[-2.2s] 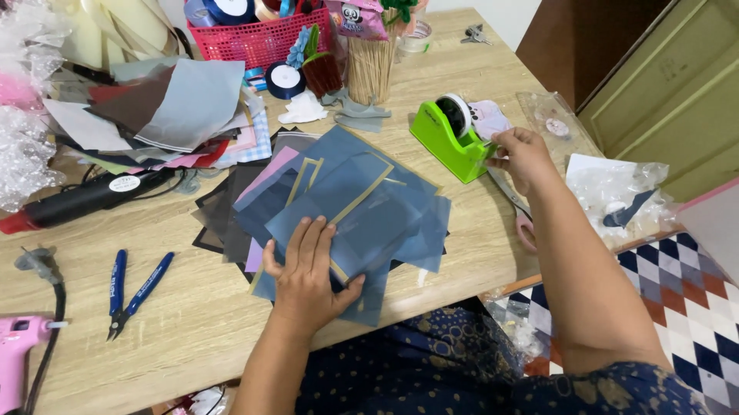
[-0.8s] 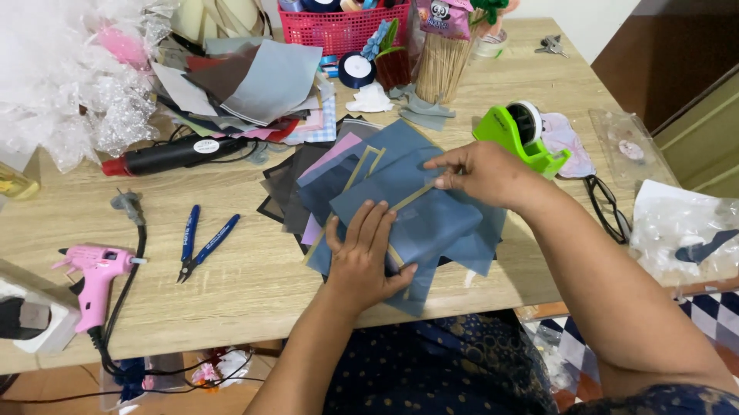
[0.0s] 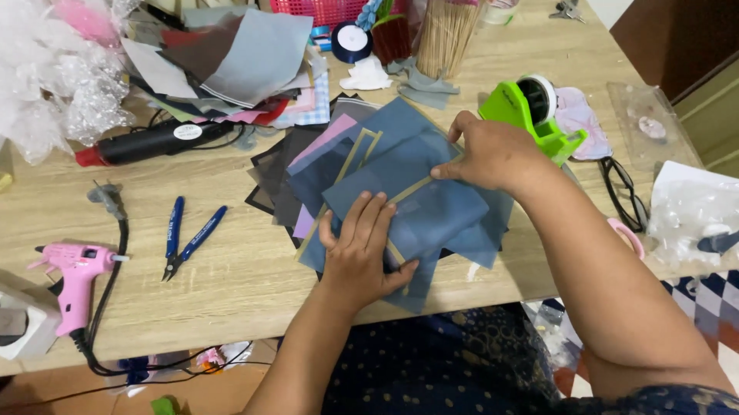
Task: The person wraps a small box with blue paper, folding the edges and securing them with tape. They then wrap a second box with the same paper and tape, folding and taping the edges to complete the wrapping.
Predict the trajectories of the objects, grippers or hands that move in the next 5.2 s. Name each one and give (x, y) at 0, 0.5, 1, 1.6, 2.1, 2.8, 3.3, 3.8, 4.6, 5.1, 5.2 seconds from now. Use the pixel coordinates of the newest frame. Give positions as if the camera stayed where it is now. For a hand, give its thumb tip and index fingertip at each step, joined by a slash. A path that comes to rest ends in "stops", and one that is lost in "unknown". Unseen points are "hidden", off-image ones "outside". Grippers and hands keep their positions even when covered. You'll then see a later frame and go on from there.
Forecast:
box wrapped in blue gold-edged paper: (406, 201) (405, 195) (404, 195) (401, 195) (404, 201) (400, 207) (392, 215) (394, 215) (401, 199) (454, 194) (463, 189)
piece of clear tape: hidden hidden hidden (566, 134) (567, 150) (430, 178) (382, 195) (382, 215) hidden hidden hidden
left hand: (419, 257)/(394, 205) (420, 260)/(394, 207) (417, 258)/(389, 208) (409, 260)/(385, 211) (418, 259)/(390, 209) (416, 262)/(375, 219) (418, 264)/(372, 225) (416, 263)/(377, 227) (355, 219)/(324, 181) (393, 268)/(372, 217) (402, 276)/(385, 229)
right hand: (433, 174)/(458, 144) (425, 166)/(448, 132) (571, 123)/(575, 127) (576, 123)/(581, 131) (576, 141)/(574, 149) (430, 169)/(427, 163) (383, 198)/(379, 184) (387, 207)/(407, 182) (428, 255)/(479, 199) (498, 219)/(549, 166) (552, 201)/(549, 145)

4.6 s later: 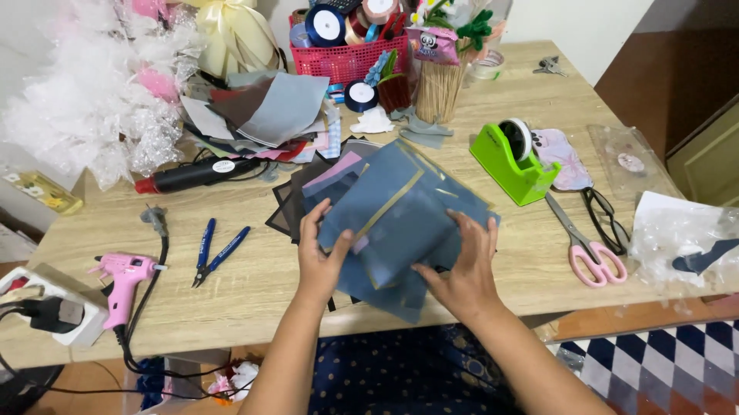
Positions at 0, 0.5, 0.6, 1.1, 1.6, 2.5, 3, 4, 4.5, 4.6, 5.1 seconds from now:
box wrapped in blue gold-edged paper: (393, 216) (435, 209) (442, 204) (422, 204) (422, 204) (419, 200) (493, 185) (389, 197) (373, 202) (370, 201) (381, 199)
left hand: (351, 229)/(327, 199) (382, 270)/(367, 228) (390, 277)/(377, 239) (409, 287)/(388, 252) (361, 262)/(353, 235) (370, 221)/(360, 225) (330, 212)/(333, 205) (362, 272)/(347, 239) (382, 271)/(344, 233) (377, 271)/(335, 233) (370, 268)/(324, 233)
right hand: (416, 265)/(454, 211) (470, 227)/(511, 183) (503, 206)/(511, 167) (501, 218)/(481, 193) (496, 242)/(513, 203) (385, 250)/(478, 208) (466, 222)/(578, 212) (444, 253)/(454, 220) (426, 251)/(440, 214) (419, 257)/(428, 223) (419, 262)/(437, 227)

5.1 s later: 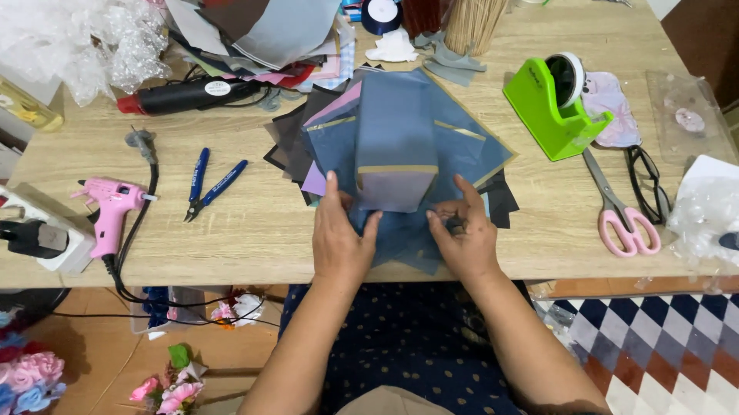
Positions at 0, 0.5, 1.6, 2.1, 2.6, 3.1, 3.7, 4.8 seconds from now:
left hand: (377, 217)/(328, 174) (407, 198)/(375, 147) (390, 193)/(373, 156) (381, 214)/(311, 167) (368, 216)/(326, 174) (388, 222)/(369, 181) (422, 243)/(411, 210) (419, 246)/(404, 217)
right hand: (431, 216)/(457, 178) (421, 219)/(446, 182) (419, 202)/(446, 134) (405, 204)/(444, 142) (404, 204)/(442, 144) (403, 201)/(449, 138) (404, 201)/(449, 123) (406, 217)/(425, 125)

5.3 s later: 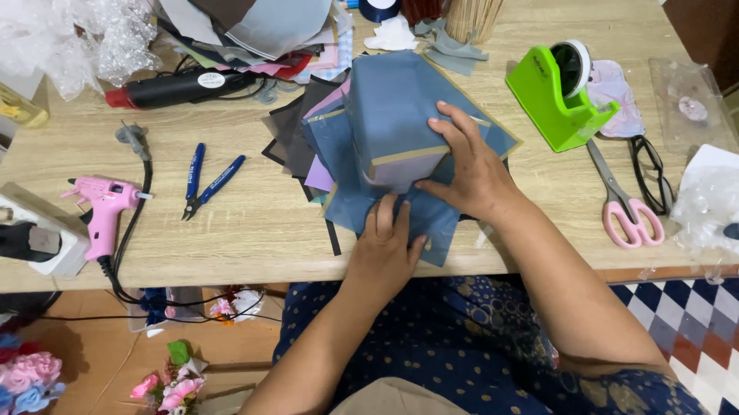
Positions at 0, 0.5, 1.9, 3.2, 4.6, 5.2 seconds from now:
piece of clear tape: hidden hidden hidden (603, 97) (479, 179) (410, 194)
left hand: (423, 237)/(405, 206) (428, 234)/(421, 195) (432, 234)/(405, 199) stops
right hand: (420, 184)/(432, 121) (418, 181)/(433, 127) (419, 190)/(433, 126) (609, 93)/(608, 102) (478, 172)/(479, 164) (414, 194)/(425, 186)

